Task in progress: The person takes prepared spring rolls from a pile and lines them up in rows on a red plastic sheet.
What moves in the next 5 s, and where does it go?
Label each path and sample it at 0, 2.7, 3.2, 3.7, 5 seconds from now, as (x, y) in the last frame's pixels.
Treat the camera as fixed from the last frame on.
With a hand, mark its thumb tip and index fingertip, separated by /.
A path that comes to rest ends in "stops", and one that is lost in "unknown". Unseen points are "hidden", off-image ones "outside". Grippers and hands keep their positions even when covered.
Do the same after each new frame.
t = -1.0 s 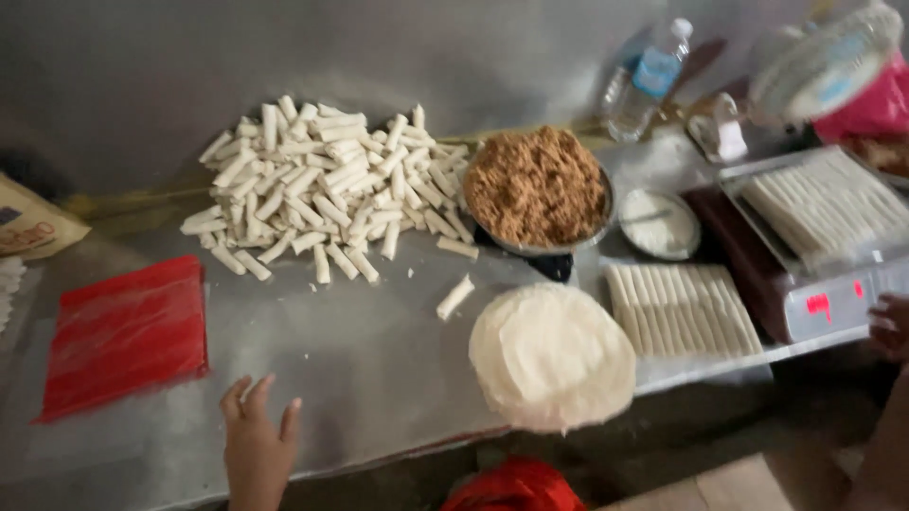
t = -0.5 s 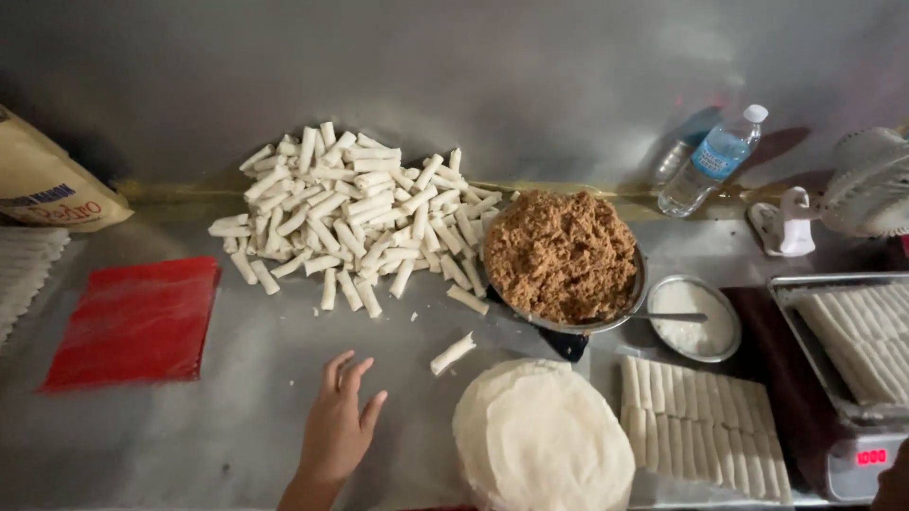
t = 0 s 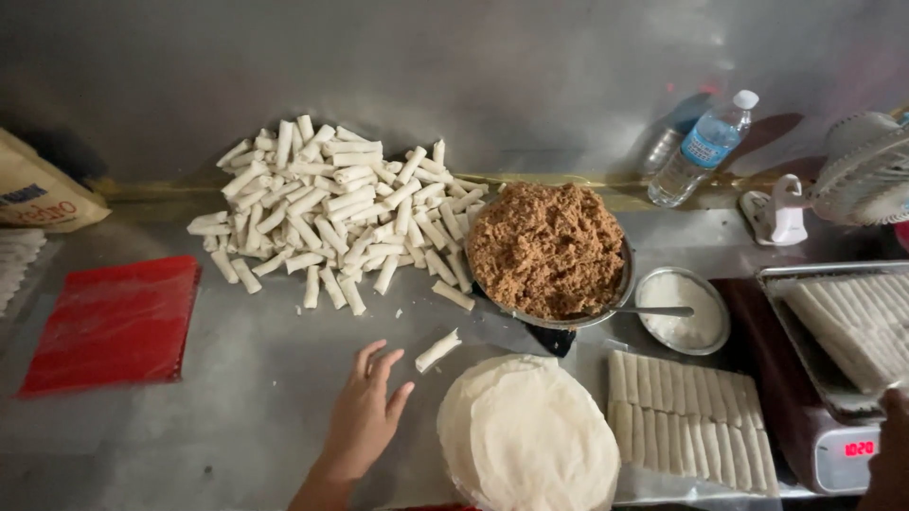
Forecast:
clear bag of packed spring rolls: hidden (276, 431) (163, 473) (196, 465) (248, 391)

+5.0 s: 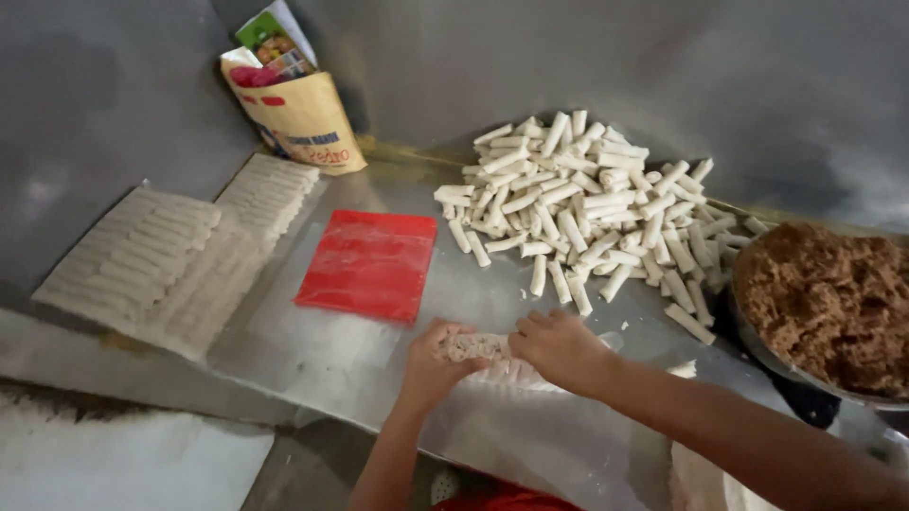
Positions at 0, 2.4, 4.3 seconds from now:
clear bag of packed spring rolls: (504, 362) (247, 186) (287, 182)
left hand: (489, 359)/(471, 330) (287, 190)/(255, 162) unknown
right hand: (519, 347)/(528, 349) (455, 345)/(455, 353) (738, 227)/(739, 228)

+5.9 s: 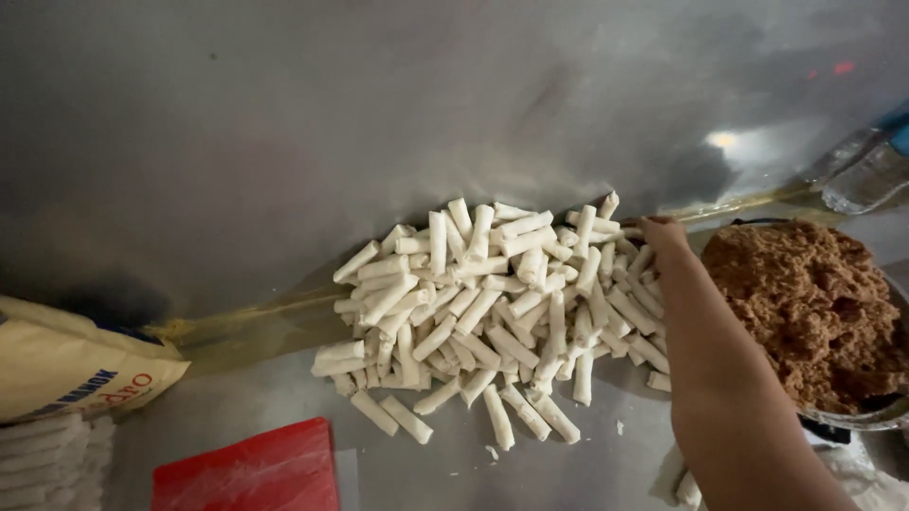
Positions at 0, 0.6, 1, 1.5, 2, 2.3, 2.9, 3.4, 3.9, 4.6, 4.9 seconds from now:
heap of white spring rolls: (486, 315) (486, 315) (495, 325) (495, 330) (492, 332) (501, 328) (504, 329) (520, 340) (493, 348) stops
right hand: (639, 215)/(644, 221) (627, 245)/(630, 260) (598, 332)/(625, 301) (635, 261)/(615, 274) (610, 222)/(618, 241) (607, 220)/(608, 243) (602, 234)/(596, 240) (501, 348)/(491, 324) (627, 274)/(650, 250) (599, 284)/(619, 279) (619, 318)/(613, 340)

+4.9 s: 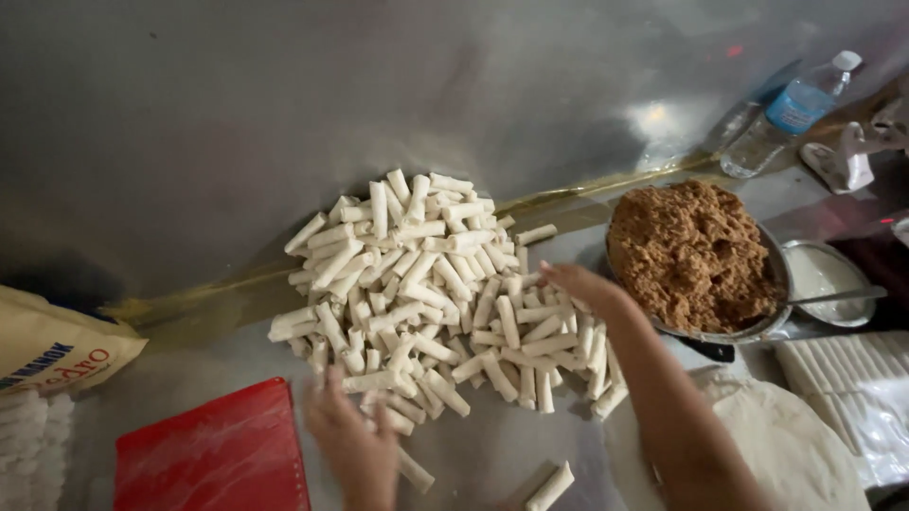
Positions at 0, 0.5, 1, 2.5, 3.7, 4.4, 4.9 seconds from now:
heap of white spring rolls: (433, 298) (414, 305) (411, 302) (417, 305) (419, 307) (400, 294) (400, 294)
left hand: (390, 399)/(342, 376) (474, 403)/(453, 385) (463, 445)/(390, 401) (517, 434)/(450, 423) (447, 435)/(441, 417) (373, 378)/(287, 367) (454, 453)/(403, 428)
right hand: (538, 265)/(538, 288) (497, 346)/(496, 341) (590, 328)/(593, 324) (519, 416)/(533, 365) (485, 368)/(474, 360) (555, 235)/(535, 217) (507, 371)/(502, 347)

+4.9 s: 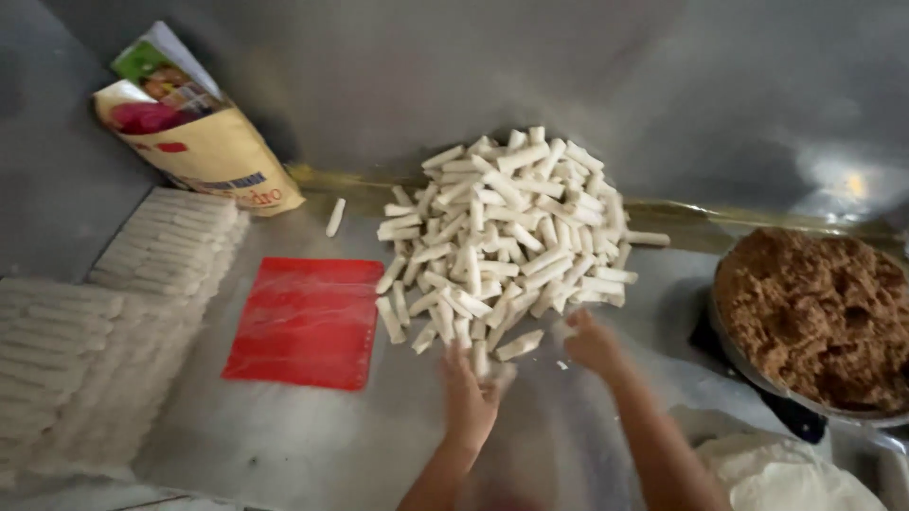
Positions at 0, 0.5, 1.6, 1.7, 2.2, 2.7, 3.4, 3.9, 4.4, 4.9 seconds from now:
red plastic sheet: (307, 321) (304, 319) (282, 438) (304, 457) outside outside (546, 491) outside stops
white spring roll: (391, 321) (391, 321) (391, 321) (391, 321) (391, 321) (391, 321) (381, 319) (510, 430) (581, 500) outside
left hand: (495, 378)/(462, 338) (327, 384)/(330, 370) (383, 482)/(385, 471) (394, 497)/(398, 498) outside outside (392, 342)/(378, 334) (489, 459)/(490, 438) outside/(548, 479) outside
right hand: (568, 339)/(571, 319) (604, 371)/(594, 358) (549, 293)/(553, 251) (516, 355)/(512, 324) outside (614, 503)/(600, 491) (613, 501)/(611, 474) (546, 480)/(530, 452) (564, 501)/(573, 489) outside

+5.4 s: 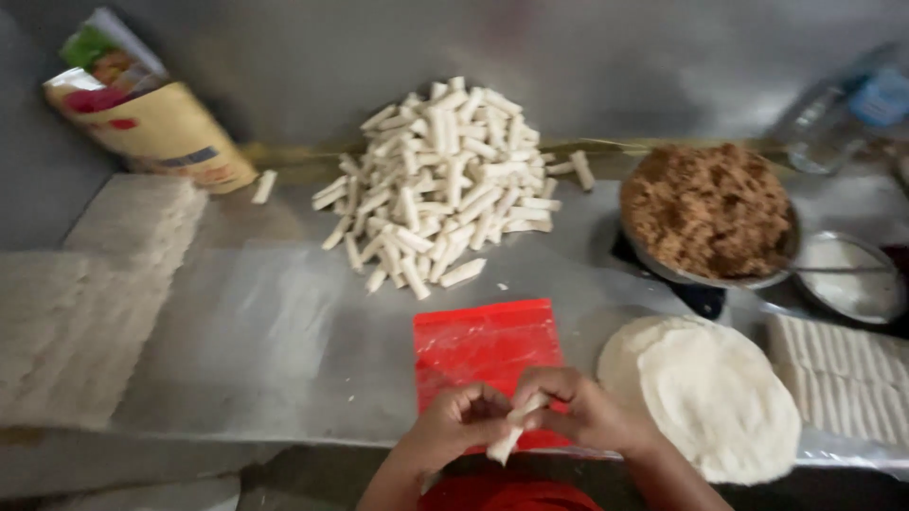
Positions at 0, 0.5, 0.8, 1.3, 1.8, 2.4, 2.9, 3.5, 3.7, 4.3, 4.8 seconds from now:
white spring roll: (517, 427) (534, 386) (538, 362) (560, 361) (512, 373) (480, 372) (494, 374) (453, 416) (440, 418) (450, 421) (459, 425)
white spring roll: (354, 253) (354, 253) (354, 253) (354, 253) (354, 253) (354, 253) (354, 253) (354, 253) (354, 253) (349, 255) (451, 356)
left hand: (508, 426)/(510, 410) (534, 396)/(531, 374) (524, 365)/(530, 341) (551, 370)/(549, 346) (515, 385)/(518, 358) (468, 381)/(451, 346) (470, 462)/(460, 410) (449, 422)/(443, 426) (431, 425)/(421, 428) (449, 428)/(458, 398) (447, 431)/(447, 420)
right hand: (519, 418)/(520, 415) (815, 305)/(826, 297) (833, 322)/(820, 304) (627, 395)/(613, 396) (524, 403)/(508, 349) (524, 388)/(518, 379) (497, 376)/(500, 375) (452, 416)/(457, 417) (462, 323)/(463, 337) (364, 267)/(365, 260) (464, 367)/(463, 363)

